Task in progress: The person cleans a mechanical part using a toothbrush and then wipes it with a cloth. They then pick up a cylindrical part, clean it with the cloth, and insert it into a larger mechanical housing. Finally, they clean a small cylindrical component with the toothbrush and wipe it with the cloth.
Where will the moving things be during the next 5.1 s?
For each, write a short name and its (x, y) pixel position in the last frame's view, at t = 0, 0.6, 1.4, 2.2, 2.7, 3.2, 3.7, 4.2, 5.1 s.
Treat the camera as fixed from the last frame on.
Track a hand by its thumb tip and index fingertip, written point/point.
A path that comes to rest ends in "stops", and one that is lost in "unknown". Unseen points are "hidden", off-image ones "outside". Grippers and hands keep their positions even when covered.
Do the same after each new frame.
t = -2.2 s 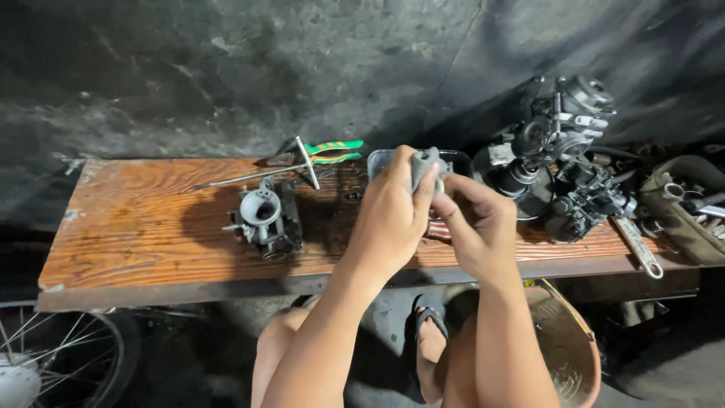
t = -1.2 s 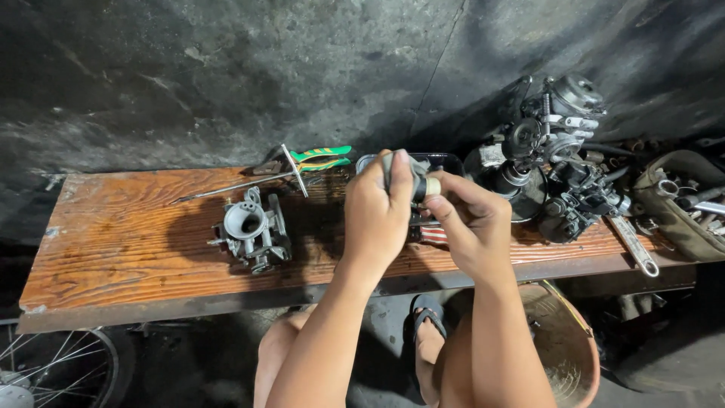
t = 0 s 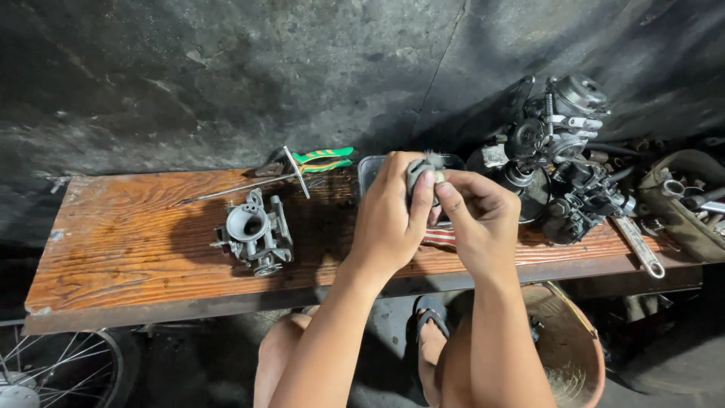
gray cloth: (421, 172) (394, 161) (419, 171) (411, 174) (415, 177) (414, 167) (423, 188) (410, 188) (431, 183)
small black cylindrical part with cream cap: (438, 178) (427, 186) (437, 182) (432, 179) (439, 180) (444, 173) (446, 162) (398, 165) (401, 163)
left hand: (431, 178)/(429, 160) (365, 157)/(404, 140) (417, 171)/(430, 172) (426, 174)/(418, 169) (420, 168)/(428, 176) (422, 163)/(433, 155) (437, 179)/(445, 138) (371, 151)/(421, 149) (405, 160)/(426, 152)
right hand: (439, 185)/(433, 179) (437, 185)/(430, 180) (440, 182)/(428, 175) (436, 184)/(425, 181) (448, 179)/(435, 174) (465, 170)/(443, 165) (460, 170)/(462, 155) (394, 204)/(425, 143) (416, 190)/(420, 161)

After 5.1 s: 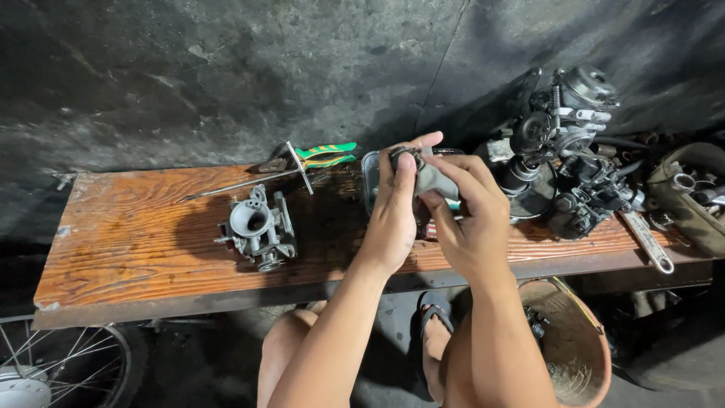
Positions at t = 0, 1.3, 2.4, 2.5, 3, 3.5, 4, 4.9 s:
gray cloth: (436, 180) (453, 178) (447, 165) (462, 160) (455, 174) (454, 173) (446, 178) (464, 190)
small black cylindrical part with cream cap: (406, 160) (419, 172) (418, 174) (418, 164) (423, 173) (423, 181) (418, 177) (426, 173)
left hand: (410, 157)/(431, 149) (382, 197)/(435, 158) (436, 185)/(420, 168) (433, 177)/(417, 158) (434, 184)/(433, 157) (440, 185)/(435, 172) (434, 183)/(429, 167) (430, 185)/(431, 150)
right hand: (420, 187)/(425, 158) (478, 168)/(453, 168) (449, 170)/(435, 170) (473, 164)/(452, 158) (449, 174)/(452, 175) (444, 175)/(452, 167) (428, 179)/(440, 162) (440, 176)/(447, 174)

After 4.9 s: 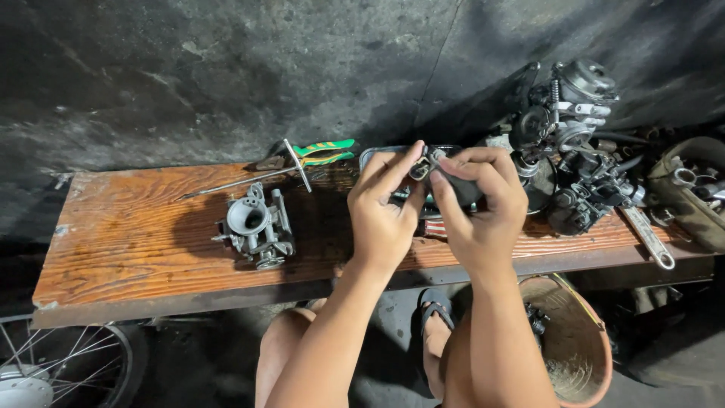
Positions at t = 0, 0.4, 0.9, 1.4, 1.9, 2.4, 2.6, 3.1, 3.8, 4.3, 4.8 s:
gray cloth: (460, 185) (468, 186) (472, 202) (475, 176) (473, 181) (467, 196) (462, 201) (452, 191) (462, 178) (471, 181) (450, 196)
small black cylindrical part with cream cap: (421, 168) (434, 169) (443, 177) (447, 181) (432, 164) (432, 173) (433, 176) (423, 168) (432, 175) stops
left hand: (426, 180)/(426, 145) (433, 184)/(437, 145) (452, 189)/(449, 158) (451, 191)/(453, 168) (441, 174)/(429, 154) (439, 179)/(431, 162) (436, 183)/(431, 168) (428, 175)/(419, 157) (436, 181)/(433, 164) (436, 181)/(438, 165) (427, 179)/(435, 163)
right hand: (435, 171)/(442, 169) (448, 168)/(455, 169) (461, 183)/(460, 182) (465, 164)/(470, 155) (448, 163)/(452, 162) (462, 172)/(465, 176) (450, 176)/(456, 178) (439, 170)/(446, 171) (453, 160)/(460, 155) (480, 152)/(482, 157) (449, 167)/(452, 169)

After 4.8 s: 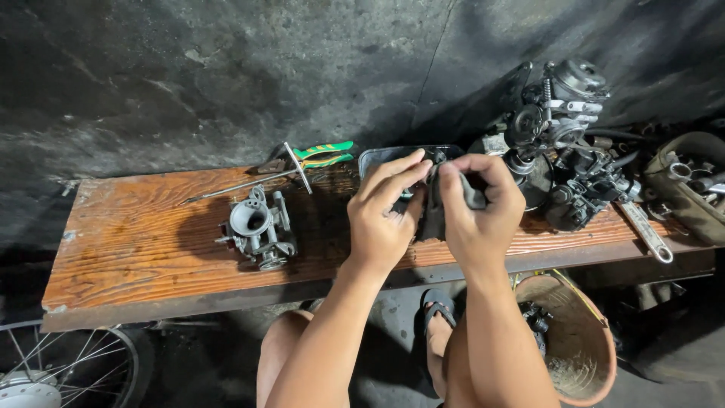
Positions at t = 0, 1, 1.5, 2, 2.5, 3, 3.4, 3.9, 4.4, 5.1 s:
gray cloth: (447, 197) (461, 169) (417, 186) (382, 173) (236, 197) (152, 231) (189, 249) stops
small black cylindrical part with cream cap: (427, 177) (425, 168) (428, 164) (449, 152) (382, 186) (342, 194) (329, 206) (340, 217) (373, 202) (368, 213)
silver metal throttle body housing: (257, 229) (257, 229) (257, 229) (257, 229) (257, 229) (257, 229) (257, 229) (260, 234) (302, 205) (356, 195)
left hand: (425, 181)/(432, 165) (436, 183)/(420, 152) (429, 177)/(421, 145) (388, 175)/(381, 153) (229, 193)/(247, 160) (195, 217)/(201, 224) (268, 225)/(230, 186) (283, 251)/(247, 198) (330, 234)/(295, 169) (379, 214)/(364, 172)
right hand: (447, 168)/(450, 171) (466, 156)/(458, 164) (429, 175)/(425, 146) (461, 164)/(452, 137) (389, 190)/(380, 167) (341, 206)/(335, 180) (327, 222)/(335, 193) (336, 232)/(339, 208) (373, 207)/(377, 198) (366, 217)/(366, 196)

